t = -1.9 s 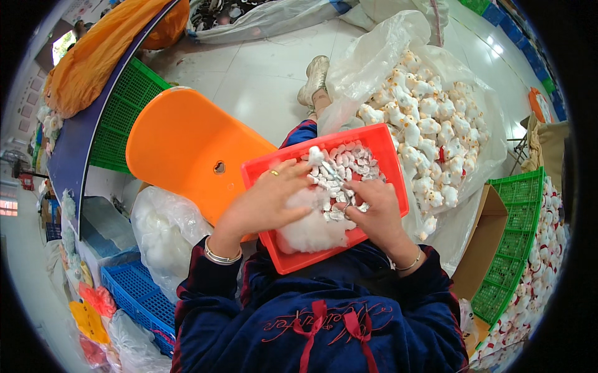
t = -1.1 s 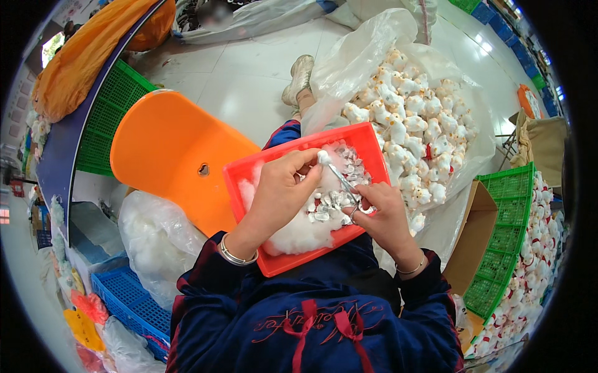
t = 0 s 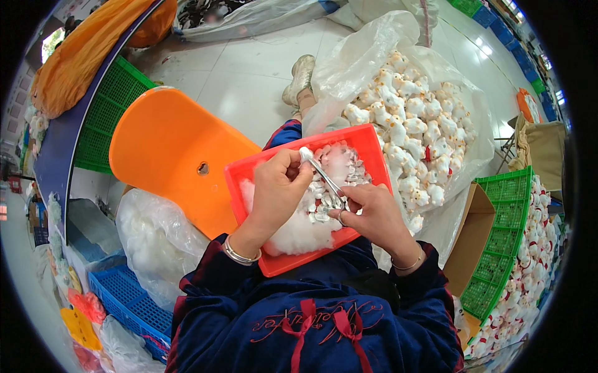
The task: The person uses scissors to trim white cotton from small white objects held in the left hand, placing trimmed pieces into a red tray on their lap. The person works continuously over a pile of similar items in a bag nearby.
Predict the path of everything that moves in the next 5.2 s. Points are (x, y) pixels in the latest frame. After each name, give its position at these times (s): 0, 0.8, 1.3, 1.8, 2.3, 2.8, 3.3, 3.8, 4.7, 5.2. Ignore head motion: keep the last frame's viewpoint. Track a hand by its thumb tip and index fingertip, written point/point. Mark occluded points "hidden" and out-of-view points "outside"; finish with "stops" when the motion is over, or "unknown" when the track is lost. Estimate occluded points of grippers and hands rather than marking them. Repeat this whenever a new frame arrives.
metal scissors: (329, 182) (326, 183) (336, 188) (337, 183) (334, 185) (339, 182) (332, 189) (336, 184) (329, 196) (327, 191)
small white and silver fabric piece: (306, 154) (297, 158) (304, 173) (294, 172) (300, 172) (296, 174) (297, 171) (296, 176) (301, 175) (298, 171)
left hand: (308, 164)/(307, 160) (300, 164)/(301, 160) (300, 172)/(305, 161) (287, 168)/(295, 166) (293, 170)/(301, 166) (293, 174)/(298, 168) (294, 172)/(300, 165) (289, 173)/(296, 168) (297, 180)/(305, 168) (298, 175)/(301, 165)
right hand: (335, 217)/(341, 200) (336, 215)/(342, 195) (349, 212)/(351, 192) (353, 210)/(356, 181) (353, 211)/(353, 187) (354, 212)/(354, 186) (350, 215)/(350, 192) (351, 215)/(352, 189) (341, 226)/(342, 207) (341, 221)/(344, 198)

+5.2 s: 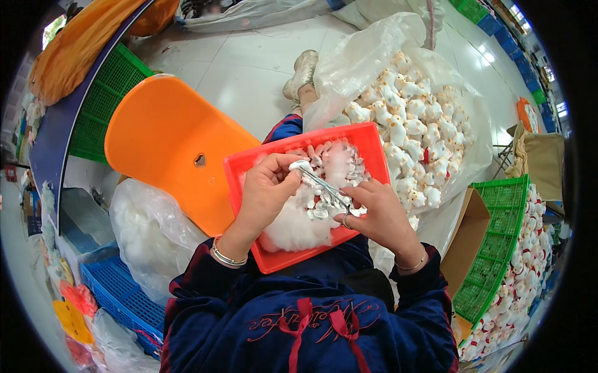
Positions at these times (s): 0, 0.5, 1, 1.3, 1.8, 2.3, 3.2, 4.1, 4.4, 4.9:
metal scissors: (327, 187) (324, 194) (319, 193) (315, 195) (312, 195) (333, 194) (359, 183) (352, 193) (366, 174) (371, 158)
small tuft of white cotton: (336, 161) (336, 161) (336, 161) (336, 161) (336, 161) (336, 161) (336, 161) (349, 172) (348, 175) (353, 173)
left hand: (299, 170)/(303, 160) (295, 170)/(300, 163) (295, 170)/(297, 162) (296, 170)/(300, 164) (290, 168)/(296, 162) (293, 178)/(296, 176) (294, 182)/(292, 166) (288, 222)/(273, 221) (290, 218)/(277, 217) (294, 214)/(288, 208)
right hand: (340, 219)/(344, 196) (333, 224)/(339, 204) (323, 226)/(329, 213) (313, 226)/(320, 214) (309, 229)/(315, 219) (323, 224)/(329, 211) (357, 196)/(347, 197) (364, 206)/(367, 195) (366, 200)/(375, 194) (387, 185)/(391, 169)

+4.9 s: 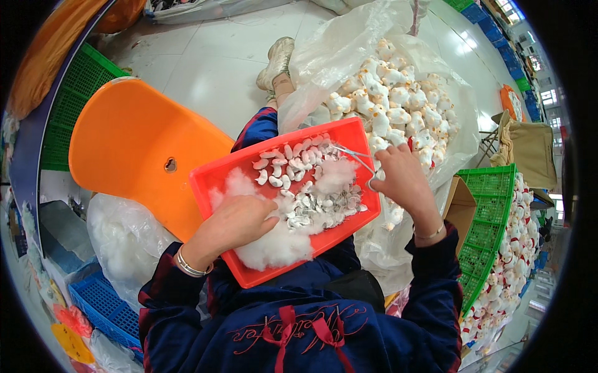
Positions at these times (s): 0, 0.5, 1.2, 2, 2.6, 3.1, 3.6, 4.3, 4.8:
metal scissors: (355, 156) (347, 163) (343, 207) (311, 196) (305, 196) (305, 191) (307, 201) stops
small white and silver fabric piece: hidden hidden (287, 176) (277, 177) (273, 174) (277, 177) (277, 177) (281, 180) (279, 186)
left hand: (275, 221)/(267, 215) (278, 214)/(277, 201) (285, 183)/(292, 186) (272, 178)/(280, 171) (262, 168)/(276, 166) (266, 169)/(280, 171) (264, 171)/(272, 170) (269, 175)/(273, 170) (273, 189)/(272, 178)
right hand: (373, 184)/(377, 167) (366, 186)/(366, 173) (347, 233)/(338, 217) (327, 227)/(328, 208) (322, 224)/(324, 205) (318, 223)/(325, 194) (322, 229)/(325, 210) (317, 235)/(320, 213) (314, 241)/(316, 213)

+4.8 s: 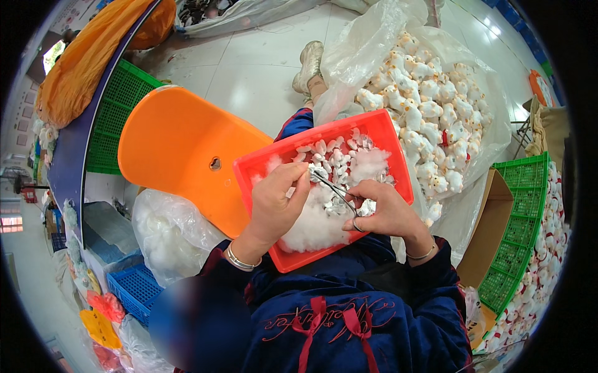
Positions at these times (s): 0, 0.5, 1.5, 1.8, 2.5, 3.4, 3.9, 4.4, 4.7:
metal scissors: (336, 191) (349, 206) (359, 209) (361, 205) (360, 207) (353, 197) stops
small white and silver fabric piece: (312, 173) (319, 188) (325, 192) (322, 187) (326, 193) (325, 178) stops
left hand: (307, 176)/(305, 166) (327, 192)/(332, 190) (314, 197)/(319, 194) (313, 184)/(315, 183) (317, 192)/(319, 190) (316, 172)/(318, 173) (315, 171)/(318, 174) (319, 174)/(323, 177) (317, 174)/(324, 176)
right hand: (346, 227)/(349, 201) (361, 230)/(358, 216) (376, 238)/(375, 224) (378, 234)/(379, 219) (387, 230)/(387, 215) (369, 228)/(374, 208) (369, 225)/(373, 208) (361, 226)/(365, 209) (359, 232)/(362, 210)

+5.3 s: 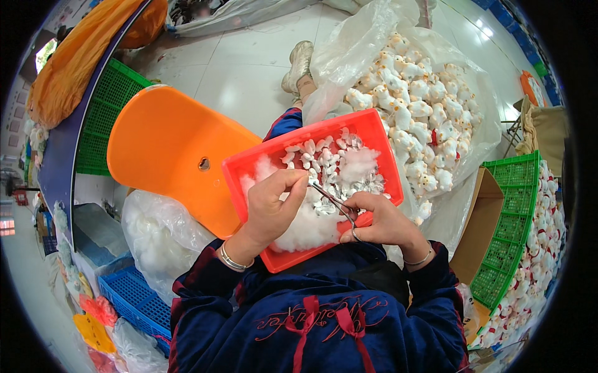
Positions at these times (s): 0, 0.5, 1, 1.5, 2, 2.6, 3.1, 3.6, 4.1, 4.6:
metal scissors: (335, 200) (337, 205) (346, 218) (360, 208) (353, 210) (363, 186) (343, 196) (343, 196) (345, 197) (382, 171)
small white and silver fabric piece: (310, 180) (306, 185) (317, 204) (326, 190) (315, 185) (321, 189) (312, 177) (315, 179) (317, 179) (302, 173)
left hand: (304, 183)/(304, 175) (303, 185)/(304, 169) (315, 206)/(314, 208) (318, 194)/(324, 185) (319, 187)/(318, 190) (319, 192)/(324, 189) (311, 181)/(312, 179) (314, 185)/(312, 185) (313, 183)/(316, 180) (298, 174)/(305, 173)
right hand: (343, 238)/(344, 212) (349, 239)/(352, 222) (364, 248)/(362, 233) (375, 240)/(379, 229) (368, 245)/(371, 231) (386, 223)/(388, 197) (360, 226)/(361, 205) (359, 224)/(361, 205) (362, 223)/(362, 204) (400, 198)/(402, 174)

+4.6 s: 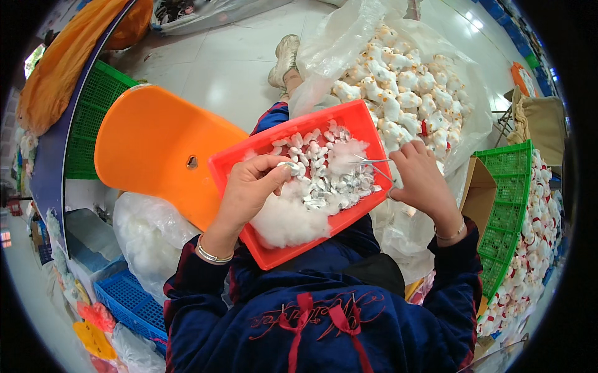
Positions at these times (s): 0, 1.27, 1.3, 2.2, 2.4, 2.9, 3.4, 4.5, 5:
metal scissors: (372, 163) (321, 195) (322, 196) (344, 185) (345, 191) (355, 176) (366, 163) (343, 187) (317, 179)
small white and silver fabric piece: (291, 168) (293, 151) (289, 150) (301, 184) (302, 178) (301, 181) (292, 164) hidden hidden
small tuft of white cotton: (347, 156) (286, 183) (284, 185) (314, 163) (310, 166) (307, 169) (326, 147) (315, 170) (320, 172)
left hand: (286, 168)/(293, 167) (280, 152)/(293, 145) (276, 151)/(289, 145) (297, 187)/(302, 182) (303, 185)/(305, 183) (304, 189)/(303, 186) (294, 172)/(293, 168) (304, 170)/(305, 169) (316, 182)/(323, 175)
right hand: (392, 190)/(393, 165) (343, 218)/(336, 191) (344, 220)/(337, 195) (354, 211)/(352, 191) (359, 214)/(358, 190) (371, 213)/(369, 174) (379, 199)/(377, 177) (363, 212)/(355, 188) (342, 199)/(333, 182)

